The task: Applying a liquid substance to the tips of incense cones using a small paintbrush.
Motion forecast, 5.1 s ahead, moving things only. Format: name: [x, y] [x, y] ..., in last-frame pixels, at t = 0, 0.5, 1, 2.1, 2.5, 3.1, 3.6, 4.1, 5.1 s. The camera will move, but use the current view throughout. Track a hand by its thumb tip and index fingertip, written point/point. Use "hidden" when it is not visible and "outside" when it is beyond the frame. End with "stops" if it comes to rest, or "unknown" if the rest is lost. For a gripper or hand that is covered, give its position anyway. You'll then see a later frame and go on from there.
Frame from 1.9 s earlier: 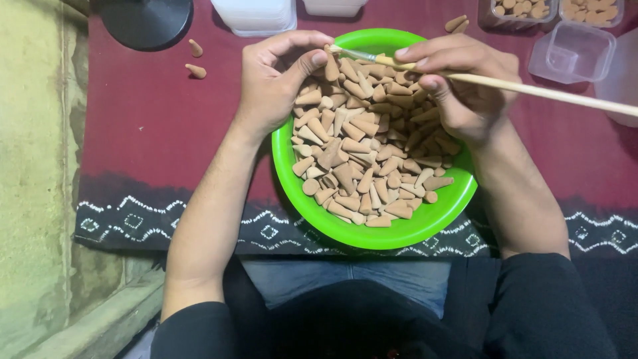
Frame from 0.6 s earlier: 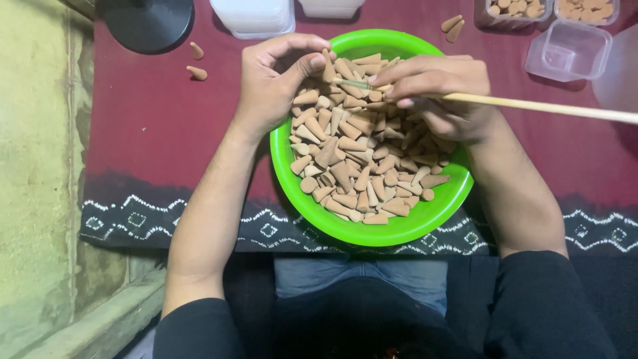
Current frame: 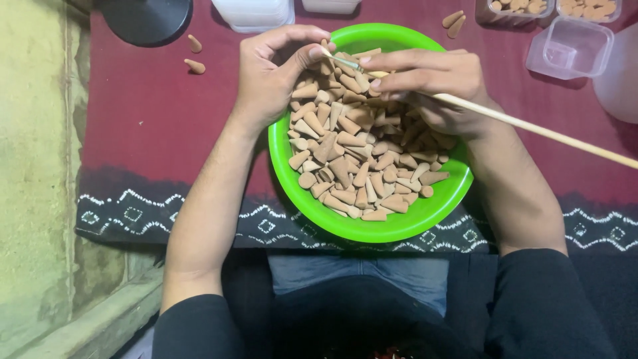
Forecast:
long wooden-handled paintbrush: [478, 109] [488, 89] [486, 100] [486, 93] [487, 75] [494, 86] [496, 99] [498, 100] [489, 113]
left hand: [324, 47]/[326, 36] [325, 48]/[325, 39] [324, 47]/[328, 38] [329, 51]/[327, 44] [332, 56]/[324, 50] [331, 60]/[328, 59] [328, 59]/[325, 54] [336, 60]/[329, 39] [332, 53]/[330, 25]
right hand: [401, 93]/[379, 90] [399, 92]/[388, 86] [404, 87]/[389, 84] [403, 89]/[390, 86] [406, 87]/[396, 82] [410, 89]/[397, 86] [411, 89]/[396, 82] [404, 86]/[390, 86] [390, 89]/[379, 92]

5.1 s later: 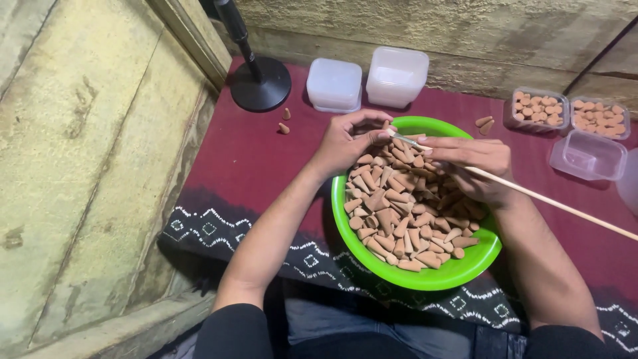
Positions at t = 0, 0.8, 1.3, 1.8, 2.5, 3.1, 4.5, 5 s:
long wooden-handled paintbrush: [508, 184] [516, 185] [516, 187] [520, 186] [518, 186] [521, 184] stops
tan incense cone: [386, 128] [387, 138] [388, 139] [391, 141] [387, 142] [388, 142] stops
left hand: [389, 130]/[389, 112] [391, 136]/[388, 119] [389, 130]/[389, 120] [392, 132]/[397, 124] [388, 131]/[397, 128] [386, 131]/[396, 130] [393, 139]/[394, 136] [394, 142]/[393, 138]

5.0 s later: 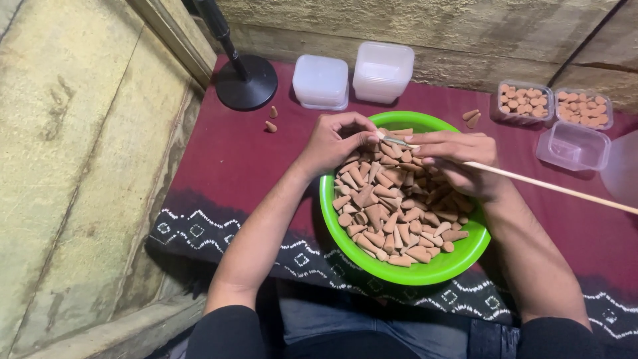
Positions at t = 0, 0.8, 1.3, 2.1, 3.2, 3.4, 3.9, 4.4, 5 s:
left hand: [380, 138]/[379, 134] [379, 135]/[377, 130] [380, 137]/[377, 131] [380, 137]/[376, 131] [380, 137]/[376, 130] [380, 138]/[377, 132] [380, 137]/[379, 132] [376, 129]/[379, 125] [373, 124]/[380, 123]
right hand: [422, 155]/[414, 157] [419, 157]/[412, 157] [425, 156]/[419, 155] [422, 158]/[415, 157] [416, 162]/[409, 164] [423, 163]/[415, 163] [411, 163]/[406, 164] [418, 157]/[410, 158] [424, 157]/[417, 157]

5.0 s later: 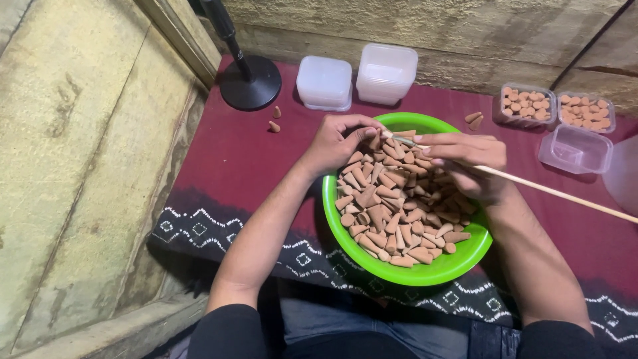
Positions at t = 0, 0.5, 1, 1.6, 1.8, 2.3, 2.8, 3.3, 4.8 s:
long wooden-handled paintbrush: [508, 177] [505, 176] [511, 173] [513, 185] [513, 185] [506, 192] stops
right hand: [428, 159]/[420, 159] [424, 163]/[416, 164] [427, 160]/[420, 161] [423, 160]/[414, 161] [424, 161]/[416, 164] [418, 164]/[409, 165] [414, 166]/[407, 165] [414, 165]/[408, 165] [424, 162]/[416, 160]

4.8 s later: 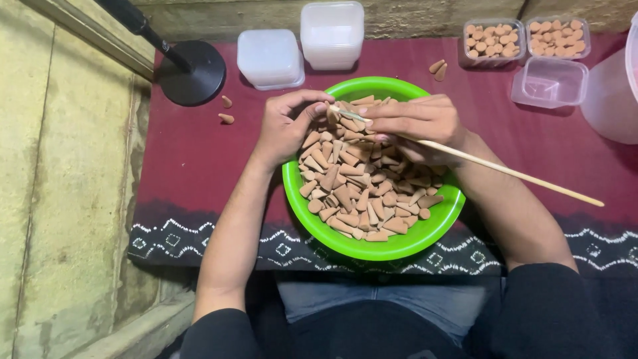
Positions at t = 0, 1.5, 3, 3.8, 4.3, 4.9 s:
long wooden-handled paintbrush: [467, 157] [461, 152] [453, 162] [450, 161] [460, 151] [451, 152]
left hand: [324, 100]/[331, 95] [329, 106]/[335, 106] [329, 107]/[335, 105] [327, 106]/[334, 101] [329, 107]/[334, 106] [330, 109]/[328, 107]
right hand: [374, 134]/[366, 132] [381, 137]/[365, 131] [375, 139]/[363, 132] [373, 137]/[363, 129] [380, 147]/[369, 141] [380, 142]/[369, 138]

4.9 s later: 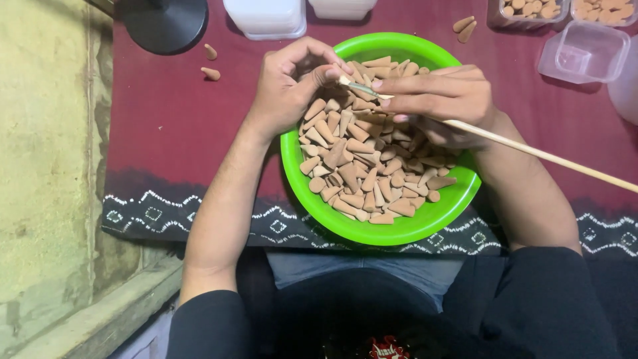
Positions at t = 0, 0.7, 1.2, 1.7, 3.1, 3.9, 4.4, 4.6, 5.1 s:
long wooden-handled paintbrush: [486, 135] [495, 126] [490, 127] [491, 130] [500, 118] [487, 154] [481, 147] [479, 147] [486, 142]
left hand: [343, 71]/[341, 68] [343, 70]/[337, 68] [340, 67]/[344, 65] [340, 71]/[349, 66] [347, 77]/[344, 75] [346, 70]/[350, 67] [350, 81]/[347, 66] [353, 89]/[350, 68] [355, 93]/[351, 75]
right hand: [403, 117]/[388, 110] [404, 118]/[392, 110] [406, 109]/[397, 102] [419, 114]/[398, 103] [414, 118]/[408, 107] [384, 116]/[388, 111] [391, 110]/[391, 102] [387, 116]/[387, 104] [395, 120]/[392, 108]

